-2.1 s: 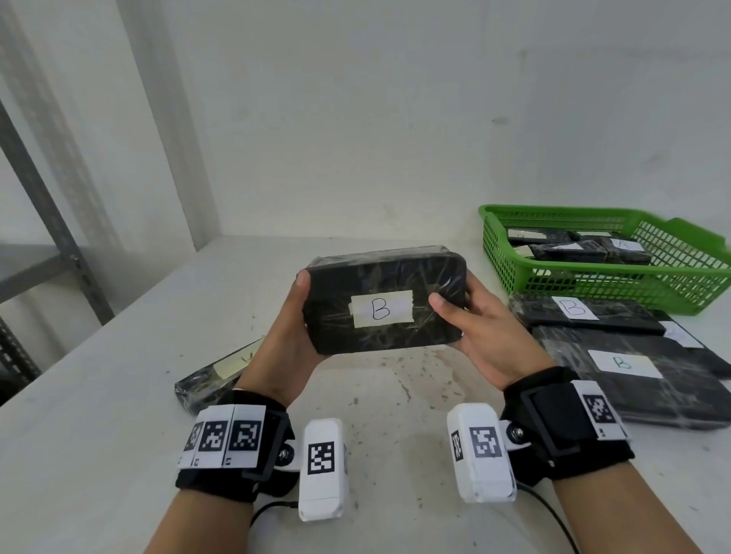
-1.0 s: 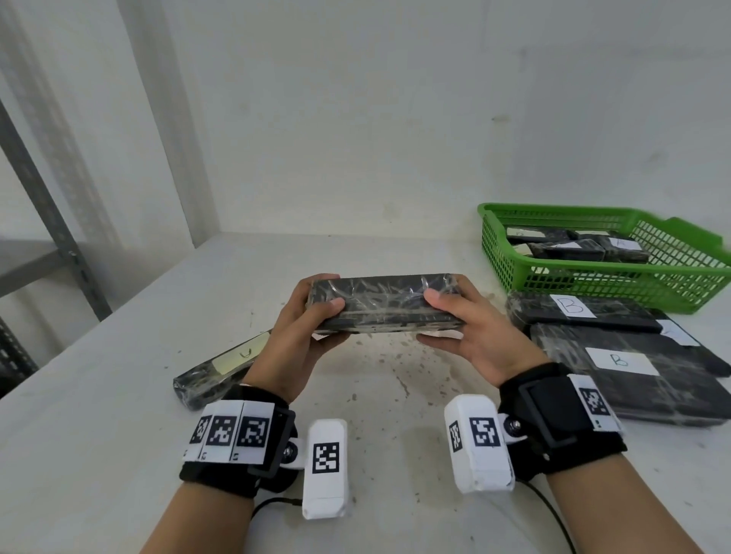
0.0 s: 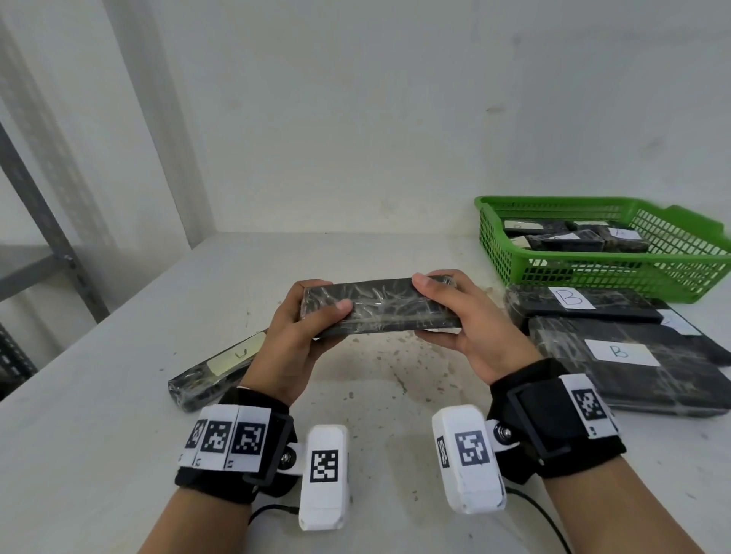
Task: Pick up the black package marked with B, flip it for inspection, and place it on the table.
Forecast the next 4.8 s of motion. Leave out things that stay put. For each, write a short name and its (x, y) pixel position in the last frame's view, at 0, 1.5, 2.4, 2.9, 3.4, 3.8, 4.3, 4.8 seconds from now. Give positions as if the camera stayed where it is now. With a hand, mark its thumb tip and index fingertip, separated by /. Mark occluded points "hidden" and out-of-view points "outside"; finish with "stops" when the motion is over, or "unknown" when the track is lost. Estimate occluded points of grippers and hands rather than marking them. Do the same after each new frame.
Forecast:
large black package marked B: (383, 305) (380, 309) (375, 293) (375, 302) (379, 311) (377, 315) (386, 326) (385, 327)
left hand: (356, 310)/(335, 288) (326, 282)/(328, 288) (336, 295)/(326, 275) (325, 278)/(331, 283) (321, 274)/(342, 283) (325, 276)/(336, 292) (336, 281)/(342, 300) (359, 300)/(340, 296)
right hand: (413, 280)/(420, 285) (416, 277)/(417, 284) (420, 307)/(428, 249) (421, 291)/(418, 280) (427, 275)/(422, 283) (426, 255)/(415, 280) (418, 266)/(417, 286) (403, 295)/(415, 290)

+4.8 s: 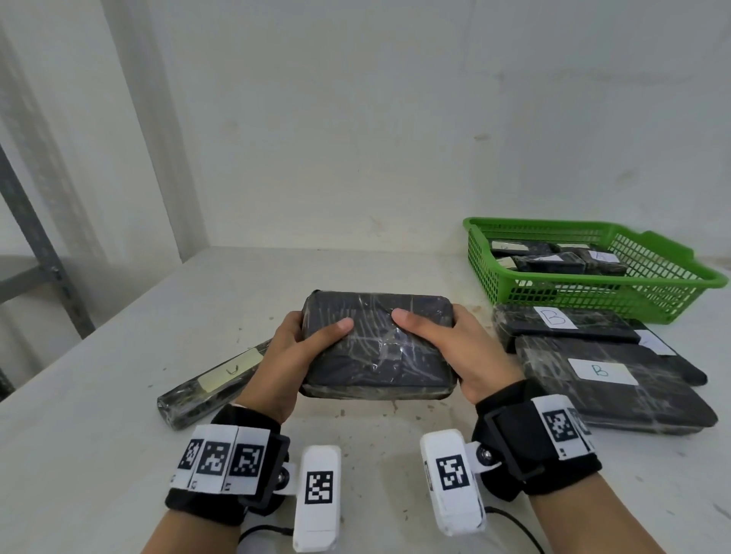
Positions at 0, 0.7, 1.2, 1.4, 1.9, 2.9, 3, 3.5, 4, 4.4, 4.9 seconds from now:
large black package marked B: (378, 345) (368, 319) (375, 312) (383, 315) (369, 320) (370, 328) (368, 329) (370, 326) (370, 325) (357, 312) (360, 289)
left hand: (353, 319)/(334, 314) (316, 305)/(327, 296) (331, 313)/(321, 277) (320, 286)/(335, 283) (318, 296)/(323, 290) (326, 304)/(327, 295) (325, 306)/(325, 296) (319, 300)/(324, 296) (335, 313)/(323, 291) (320, 293)/(303, 280) (293, 283)/(327, 277)
right hand: (396, 314)/(407, 309) (410, 312)/(406, 294) (442, 273)/(413, 285) (430, 287)/(427, 282) (414, 282)/(411, 292) (392, 313)/(406, 295) (393, 304)/(405, 290) (406, 285)/(401, 292) (391, 307)/(405, 289) (431, 270)/(411, 280) (437, 277)/(397, 276)

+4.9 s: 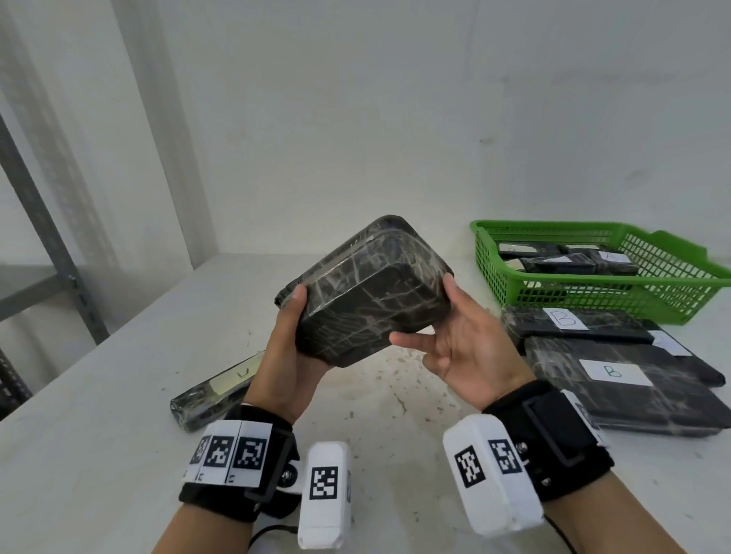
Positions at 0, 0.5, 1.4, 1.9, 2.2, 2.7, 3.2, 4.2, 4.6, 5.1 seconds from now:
large black package marked B: (368, 291) (388, 303) (374, 323) (376, 323) (372, 326) (377, 326) (376, 323) (353, 285) (382, 294) (375, 306)
left hand: (302, 286)/(335, 280) (338, 296)/(338, 270) (356, 318)/(350, 305) (365, 331)/(350, 301) (362, 327)/(349, 299) (361, 328)/(352, 304) (359, 320)/(348, 307) (295, 297)/(336, 302) (342, 299)/(317, 262) (353, 313)/(341, 286)
right hand: (443, 278)/(404, 278) (410, 301)/(410, 280) (391, 318)/(402, 301) (380, 332)/(401, 306) (387, 324)/(398, 304) (394, 309)/(404, 307) (387, 320)/(402, 307) (409, 321)/(414, 274) (398, 332)/(419, 280) (405, 295)/(398, 274)

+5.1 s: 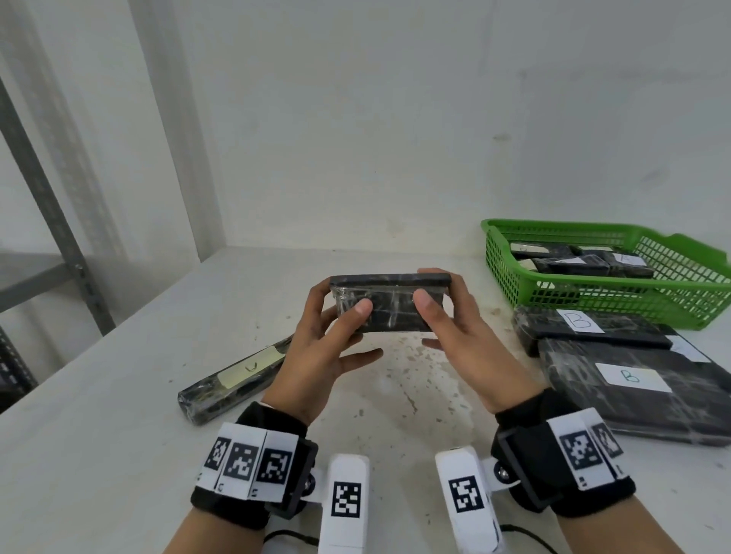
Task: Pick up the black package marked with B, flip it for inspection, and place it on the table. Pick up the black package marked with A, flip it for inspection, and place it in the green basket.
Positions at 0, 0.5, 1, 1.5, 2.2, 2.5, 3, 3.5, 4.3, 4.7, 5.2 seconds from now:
large black package marked B: (389, 303) (396, 312) (399, 311) (401, 311) (412, 319) (474, 312) (641, 448) (666, 476) stops
slim black package marked A: (236, 379) (236, 379) (236, 379) (236, 379) (236, 379) (236, 379) (236, 379) (236, 379) (236, 379) (256, 372) (299, 339)
left hand: (367, 308)/(353, 281) (372, 310)/(365, 294) (377, 317)/(368, 291) (372, 322)/(361, 278) (361, 302)/(349, 284) (451, 328)/(408, 306) (632, 467)/(567, 426) (662, 499)/(607, 459) (326, 370)/(308, 357) (210, 404)/(189, 376) (250, 381)/(245, 350)
right hand: (422, 291)/(413, 270) (422, 292)/(421, 290) (415, 299)/(424, 298) (428, 292)/(423, 293) (483, 290)/(467, 297) (596, 299)/(563, 301) outside outside (429, 375)/(438, 355) (291, 350)/(301, 354) (349, 326)/(358, 328)

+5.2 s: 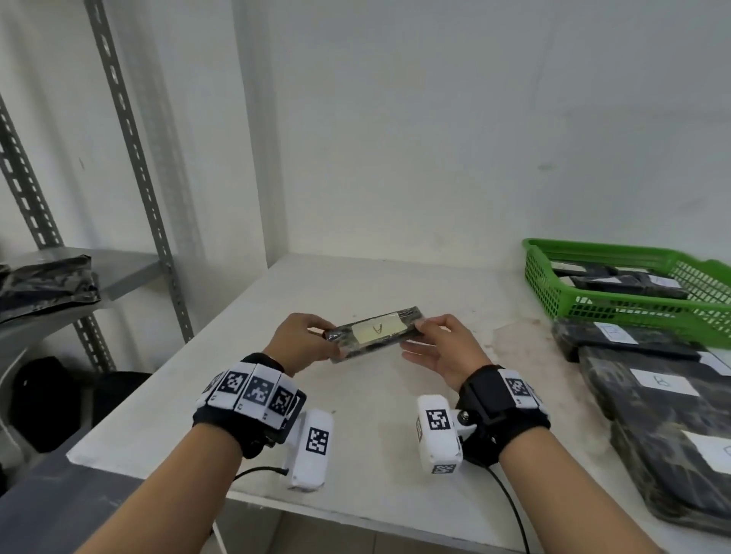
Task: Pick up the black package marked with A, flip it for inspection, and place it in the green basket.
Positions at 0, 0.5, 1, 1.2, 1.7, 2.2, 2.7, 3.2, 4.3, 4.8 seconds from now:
slim black package marked A: (375, 334) (420, 306) (412, 321) (417, 316) (419, 315) (419, 312) (417, 312) (420, 313) (416, 316) (420, 306)
left hand: (342, 362)/(338, 338) (417, 321)/(414, 324) (398, 294)/(405, 302) (384, 296)/(385, 281) (382, 292)/(395, 296) (378, 289)/(395, 294) (388, 298)/(393, 294) (394, 303)/(394, 297) (399, 301)/(392, 297) (380, 294)/(394, 299)
right hand: (417, 325)/(425, 327) (450, 302)/(451, 301) (441, 315)/(430, 307) (452, 305)/(448, 303) (466, 297)/(447, 301) (464, 296)/(448, 299) (459, 308)/(449, 295) (454, 317)/(451, 289) (466, 290)/(455, 302) (469, 293)/(450, 300)

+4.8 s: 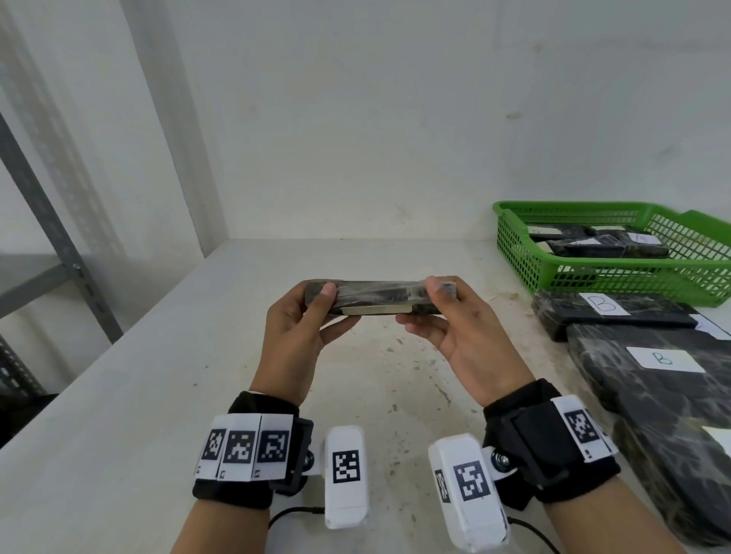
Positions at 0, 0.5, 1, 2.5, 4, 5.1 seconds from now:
slim black package marked A: (379, 297) (376, 300) (385, 307) (398, 294) (391, 305) (387, 322)
left hand: (325, 288)/(345, 292) (328, 289)/(343, 300) (355, 301)/(350, 309) (323, 272)/(348, 273) (333, 283)/(363, 290) (361, 305)/(354, 313)
right hand: (438, 278)/(415, 289) (439, 275)/(417, 293) (421, 283)/(423, 304) (443, 279)/(440, 293) (451, 279)/(436, 284) (414, 298)/(421, 305)

